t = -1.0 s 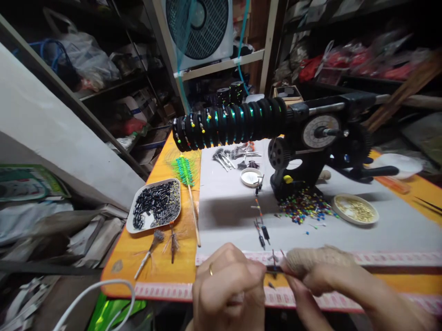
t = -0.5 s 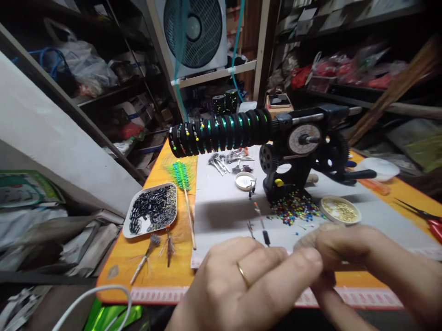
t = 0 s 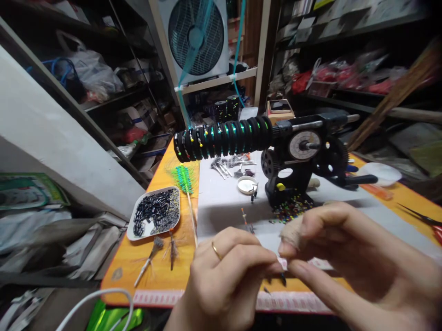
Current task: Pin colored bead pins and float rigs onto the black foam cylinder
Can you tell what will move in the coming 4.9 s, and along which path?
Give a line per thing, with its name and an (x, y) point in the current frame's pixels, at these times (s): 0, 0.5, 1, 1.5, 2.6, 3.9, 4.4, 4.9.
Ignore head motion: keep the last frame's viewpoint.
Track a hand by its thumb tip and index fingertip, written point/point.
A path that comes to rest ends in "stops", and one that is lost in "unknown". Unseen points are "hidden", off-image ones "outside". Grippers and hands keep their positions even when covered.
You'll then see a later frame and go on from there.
float rig with orange bead and black sleeve: (245, 221) (231, 221) (231, 216) (234, 215) (239, 214) (230, 218) (234, 215) (233, 216)
float rig with black sleeve and swivel: (282, 274) (265, 269) (265, 267) (263, 267) (264, 266) (261, 265) stops
left hand: (279, 263)/(284, 266) (257, 260)/(259, 267) (251, 246)/(258, 254) (251, 243)/(256, 256) (256, 242)/(261, 251) (246, 252)/(256, 251) (241, 249)/(242, 249) (241, 251)/(241, 250)
right hand: (286, 249)/(299, 242) (296, 272)/(281, 260) (293, 269)/(279, 274) (289, 260)/(290, 248) (277, 249)/(273, 241) (260, 249)/(262, 259) (254, 243)/(247, 245) (266, 248)/(259, 244)

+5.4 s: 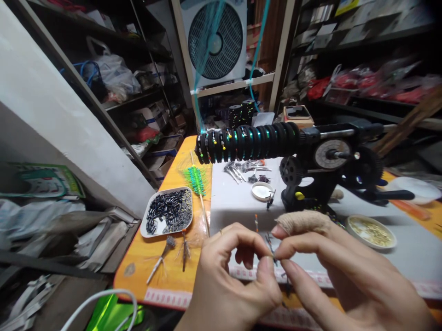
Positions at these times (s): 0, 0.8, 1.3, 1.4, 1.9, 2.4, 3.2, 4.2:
float rig with orange bead and black sleeve: (256, 222) (254, 228) (252, 234) (250, 234) (255, 232) (258, 230) (258, 238) (267, 237)
left hand: (262, 262)/(269, 262) (270, 268)/(283, 262) (261, 262)/(271, 268) (261, 260)/(269, 267) (268, 259)/(269, 275) (271, 267)/(266, 277) (266, 270)/(265, 282) (242, 272)/(251, 270)
right hand: (288, 259)/(284, 260) (286, 261)/(284, 264) (280, 262)/(278, 266) (278, 261)/(275, 266) (277, 265)/(274, 273) (281, 264)/(270, 279) (286, 280)/(266, 266) (267, 275)/(267, 275)

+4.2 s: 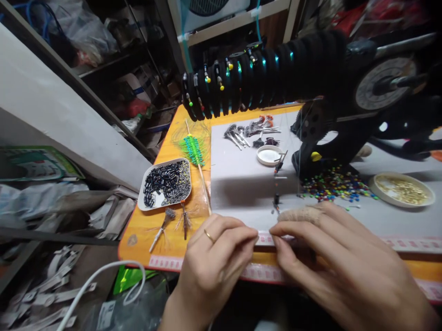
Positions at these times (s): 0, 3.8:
float rig with orange bead and black sleeve: (276, 202) (307, 192)
left hand: (247, 240)/(257, 237) (274, 227)/(285, 226)
right hand: (276, 241)/(276, 242) (340, 232)/(334, 228)

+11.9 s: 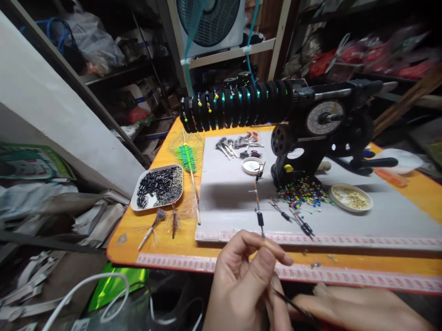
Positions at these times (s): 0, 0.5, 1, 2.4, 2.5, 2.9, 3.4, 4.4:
float rig with orange bead and black sleeve: (260, 217) (258, 216) (259, 213) (248, 205) (246, 209) (251, 208) (252, 206) (272, 255)
left hand: (276, 244)/(286, 259) (265, 243)/(278, 259) (278, 260)/(270, 250) (249, 208)/(268, 247) (242, 214)/(269, 251) (244, 239)/(274, 276) (245, 245)/(281, 288) (253, 218)/(288, 250)

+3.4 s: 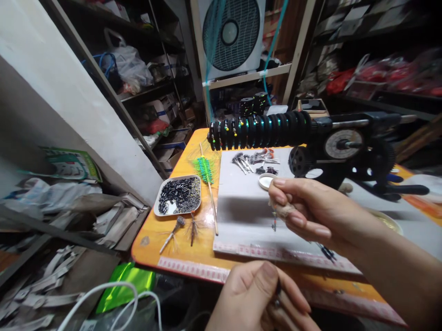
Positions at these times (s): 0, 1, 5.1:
float rig with orange bead and black sleeve: (274, 222) (295, 271) hidden
left hand: (267, 259)/(304, 305) (276, 234)/(310, 269) (270, 205)/(271, 223)
right hand: (268, 181)/(280, 205) (270, 165)/(294, 191) (297, 181)/(268, 184)

